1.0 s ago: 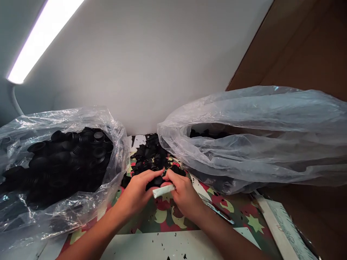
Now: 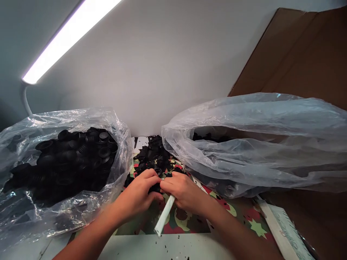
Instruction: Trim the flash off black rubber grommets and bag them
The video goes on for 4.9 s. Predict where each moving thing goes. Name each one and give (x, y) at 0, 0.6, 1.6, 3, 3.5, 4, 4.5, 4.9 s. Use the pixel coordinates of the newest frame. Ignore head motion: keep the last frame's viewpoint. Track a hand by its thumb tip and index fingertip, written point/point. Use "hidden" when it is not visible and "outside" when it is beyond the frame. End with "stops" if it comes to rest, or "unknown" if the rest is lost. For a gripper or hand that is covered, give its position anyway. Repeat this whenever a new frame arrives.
white-handled trimming knife: (166, 212) (176, 234) (189, 175) (162, 205) (164, 213) (166, 216) (168, 188) (186, 173)
black ribbed rubber grommet: (156, 187) (151, 185) (163, 179) (159, 189) (158, 189) (160, 185) (153, 174) (164, 177)
left hand: (161, 194)/(164, 193) (158, 170)/(155, 174) (168, 184)/(162, 174) (155, 196)/(170, 173) (156, 193)/(163, 193) (164, 173)/(158, 178) (154, 172)/(150, 167) (166, 184)/(167, 170)
right hand: (167, 189)/(166, 198) (170, 202)/(173, 216) (170, 175)/(176, 188) (166, 186)/(163, 191) (163, 196)/(170, 203) (169, 192)/(170, 202) (169, 182)/(173, 188) (168, 174)/(171, 187)

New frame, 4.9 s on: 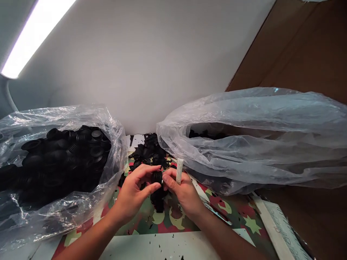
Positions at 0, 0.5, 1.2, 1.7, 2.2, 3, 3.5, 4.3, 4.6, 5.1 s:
white-handled trimming knife: (179, 173) (179, 175) (171, 172) (181, 179) (186, 172) (167, 178) (169, 182) (166, 179) (175, 169) (164, 187)
black ribbed rubber grommet: (157, 177) (157, 178) (152, 184) (155, 179) (158, 178) (148, 168) (149, 173) hidden hidden hidden
left hand: (159, 184)/(161, 170) (155, 180)/(156, 176) (155, 185)/(160, 182) (158, 182)/(158, 174) (160, 185)/(159, 173) (142, 162)/(149, 176) (149, 176)/(148, 167) (69, 144)/(77, 133) (166, 189)/(166, 176) (155, 172)/(153, 183)
right hand: (161, 174)/(165, 186) (159, 179)/(162, 186) (175, 168)/(171, 171) (165, 175)/(164, 179) (165, 176)/(168, 184) (165, 178)/(163, 185) (161, 184)/(161, 189) (163, 195)/(161, 188) (161, 179)/(164, 173) (155, 189)/(155, 172)

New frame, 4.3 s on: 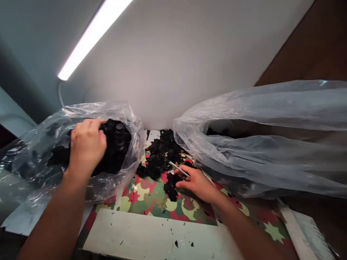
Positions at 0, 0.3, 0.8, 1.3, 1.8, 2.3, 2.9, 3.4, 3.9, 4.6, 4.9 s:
white-handled trimming knife: (180, 170) (190, 161) (179, 175) (186, 165) (169, 172) (166, 188) (189, 168) (179, 185) (184, 174) (190, 161) (194, 161)
black ribbed rubber grommet: hidden (175, 171) (169, 169) (170, 174) (165, 175) (167, 172) (166, 167) (167, 173) (168, 174) (167, 167) (171, 167)
left hand: (101, 131)/(106, 123) (180, 177)/(180, 166) (171, 160)/(168, 170) (177, 181)/(181, 167) (167, 179)/(176, 174) (176, 170)/(171, 171) (168, 168)/(166, 164) (173, 175)/(169, 170) (173, 176)/(167, 174) (171, 168)/(170, 162) (173, 168)/(169, 163)
right hand: (177, 183)/(175, 177) (176, 168)/(178, 164) (171, 175)/(171, 161) (172, 173)/(178, 171) (175, 174)/(175, 179) (174, 175)/(177, 186) (179, 165)/(175, 166) (176, 173)/(170, 176) (177, 172)/(171, 174) (184, 163)/(183, 177) (176, 164)/(180, 178)

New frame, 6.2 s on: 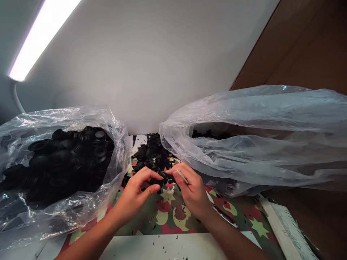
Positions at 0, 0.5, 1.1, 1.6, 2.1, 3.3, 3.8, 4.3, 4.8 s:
white-handled trimming knife: (182, 177) (159, 195) (159, 198) (166, 186) (163, 195) (183, 174) (189, 183) (178, 183) (176, 178)
black ribbed rubber grommet: (160, 178) (155, 186) (154, 186) (143, 178) (152, 184) (159, 179) (128, 165) hidden hidden
left hand: (160, 183)/(161, 181) (154, 190)/(161, 170) (156, 189)/(165, 186) (148, 174)/(147, 171) (158, 186)/(159, 184) (161, 182)/(158, 173) (130, 166)/(133, 162) (52, 140)/(67, 131) (139, 187)/(141, 194)
right hand: (173, 172)/(165, 178) (168, 188)/(161, 188) (164, 188)/(165, 197) (163, 179)/(170, 190) (160, 183)/(165, 196) (165, 177)/(166, 189) (169, 182)/(183, 197) (162, 182)/(171, 195) (168, 175)/(168, 191)

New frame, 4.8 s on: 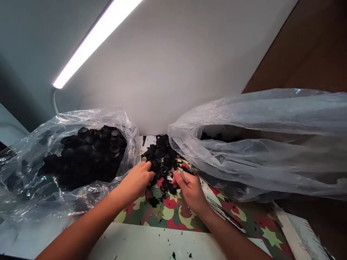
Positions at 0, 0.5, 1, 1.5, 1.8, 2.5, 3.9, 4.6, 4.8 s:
white-handled trimming knife: (183, 176) (177, 169) (175, 177) (188, 196) (185, 201) (186, 185) (164, 214) (176, 184) (182, 187)
black ribbed rubber grommet: (153, 173) (158, 170) (159, 180) (156, 178) (155, 179) (158, 176) (158, 180) (161, 175) (163, 175)
left hand: (148, 181)/(149, 187) (157, 164)/(150, 171) (167, 184)/(164, 177) (167, 186)/(161, 177) (166, 184)/(161, 178) (164, 181)/(160, 169) (164, 177)/(163, 182) (164, 178)/(163, 169) (166, 181)/(166, 169)
right hand: (175, 171)/(174, 186) (165, 166)/(165, 170) (166, 172)/(164, 178) (168, 179)/(165, 181) (165, 183)/(164, 187) (178, 174)/(177, 178) (164, 180)/(167, 193) (170, 170)/(173, 178) (165, 178)/(171, 174)

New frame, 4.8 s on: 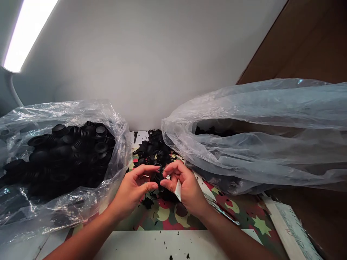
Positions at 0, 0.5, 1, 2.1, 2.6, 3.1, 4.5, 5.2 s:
white-handled trimming knife: (178, 188) (185, 184) (192, 181) (197, 211) (206, 185) (194, 183) (196, 210) (200, 193)
black ribbed rubber grommet: (157, 178) (156, 178) (157, 180) (155, 182) (156, 182) (153, 177) (153, 180) (151, 183)
left hand: (160, 184)/(160, 170) (158, 184)/(158, 173) (159, 183)/(160, 175) (154, 182)/(156, 182) (158, 184)/(160, 179) (155, 180)/(155, 172) (159, 185)/(156, 176) (156, 182)/(153, 179)
right hand: (159, 180)/(165, 175) (162, 179)/(168, 177) (164, 179)/(170, 179) (164, 186)/(165, 192) (172, 168)/(176, 177) (166, 172)/(167, 176) (165, 185)/(164, 190) (167, 182)/(169, 188)

